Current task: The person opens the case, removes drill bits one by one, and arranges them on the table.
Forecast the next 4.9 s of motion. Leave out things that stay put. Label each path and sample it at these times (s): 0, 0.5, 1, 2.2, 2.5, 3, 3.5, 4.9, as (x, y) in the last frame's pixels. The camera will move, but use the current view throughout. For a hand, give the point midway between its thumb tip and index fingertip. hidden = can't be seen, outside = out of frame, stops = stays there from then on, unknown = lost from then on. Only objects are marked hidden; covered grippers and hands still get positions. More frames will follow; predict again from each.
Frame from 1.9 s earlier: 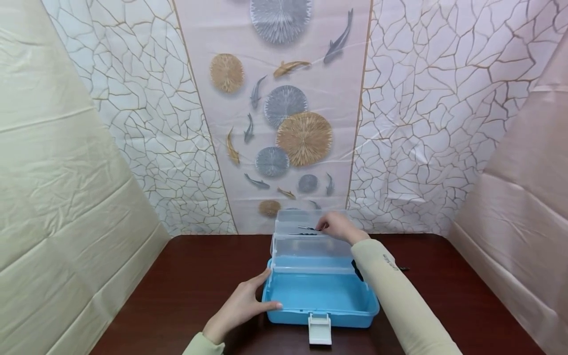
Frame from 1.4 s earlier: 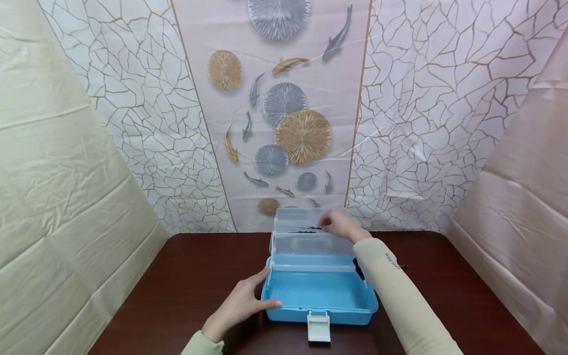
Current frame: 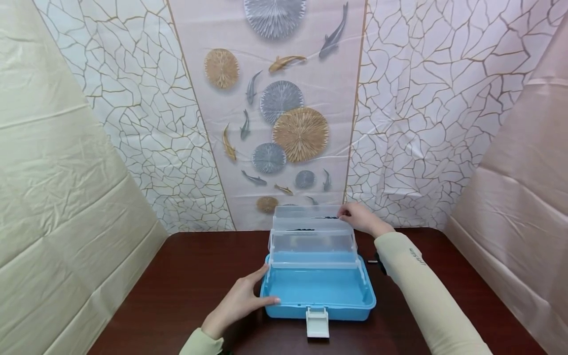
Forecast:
black twist drill bit: (328, 217) (357, 216) (378, 221) (384, 262) (384, 267) stops
right hand: (344, 216) (373, 214) (393, 221) (398, 261) (400, 267) (399, 268) (400, 268) (402, 260)

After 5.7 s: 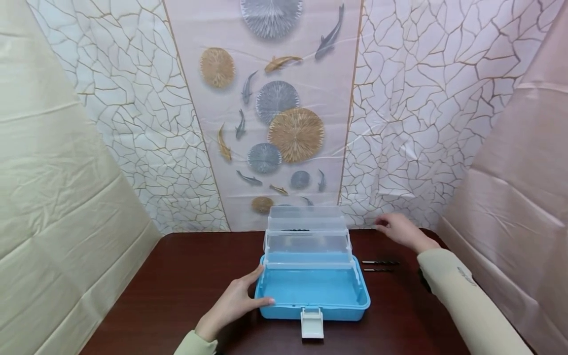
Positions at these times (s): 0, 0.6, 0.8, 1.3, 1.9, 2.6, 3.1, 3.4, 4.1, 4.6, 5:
black twist drill bit: (296, 231) (296, 231) (296, 231) (296, 231) (296, 231) (295, 229) (296, 229) (297, 227) (303, 219) (330, 215) (355, 218)
right hand: (378, 224) (338, 197) (327, 199) (312, 214) (307, 225) (307, 226) (309, 226) (311, 226) (317, 218) (345, 214) (368, 218)

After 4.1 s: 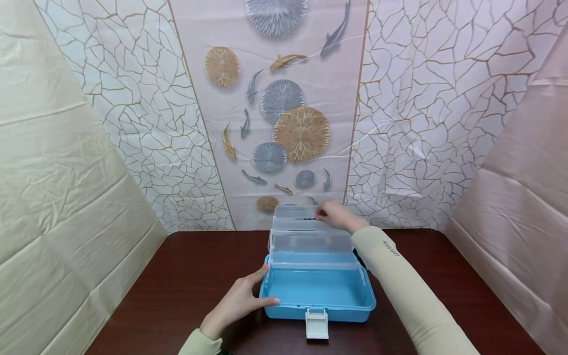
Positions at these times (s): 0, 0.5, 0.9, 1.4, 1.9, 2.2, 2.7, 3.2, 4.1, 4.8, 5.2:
black twist drill bit: (308, 219) (336, 215) (360, 219) (372, 233) (378, 252) (382, 262) (385, 276) stops
right hand: (322, 218) (350, 214) (374, 218) (385, 234) (393, 252) (396, 262) (400, 274) (399, 276) (400, 272) (396, 237) (372, 220)

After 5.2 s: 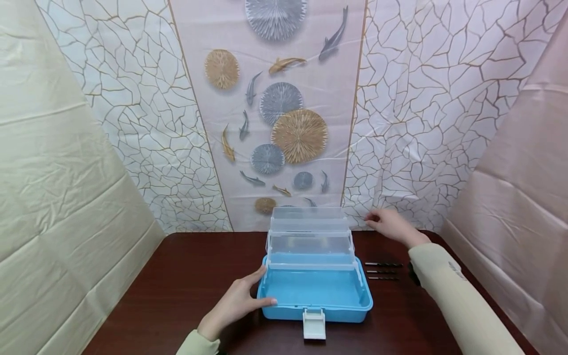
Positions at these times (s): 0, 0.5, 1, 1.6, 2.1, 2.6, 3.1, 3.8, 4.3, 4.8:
long silver drill bit: hidden hidden hidden hidden hidden hidden hidden (303, 229) (304, 227) (313, 219)
right hand: (369, 221) (340, 208) (322, 217) (316, 228) (314, 229) (314, 229) (314, 229) (313, 226) (314, 223) (326, 215)

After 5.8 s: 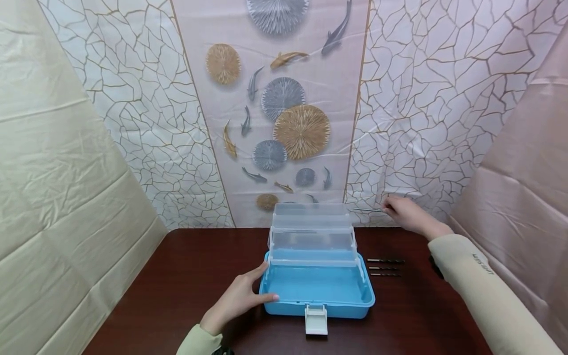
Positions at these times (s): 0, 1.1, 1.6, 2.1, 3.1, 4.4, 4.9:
long silver drill bit: (373, 210) (388, 241) (388, 268) (391, 281) stops
right hand: (387, 210) (405, 242) (404, 266) (405, 277) (405, 281) (404, 282) (399, 264)

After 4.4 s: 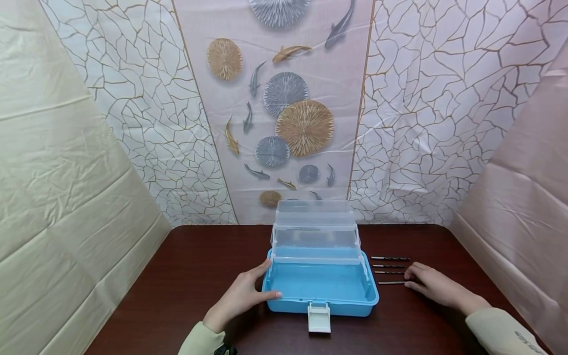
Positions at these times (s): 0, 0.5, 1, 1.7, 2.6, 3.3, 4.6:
right hand: (408, 281) (404, 263) (389, 229) (350, 209) (320, 222) stops

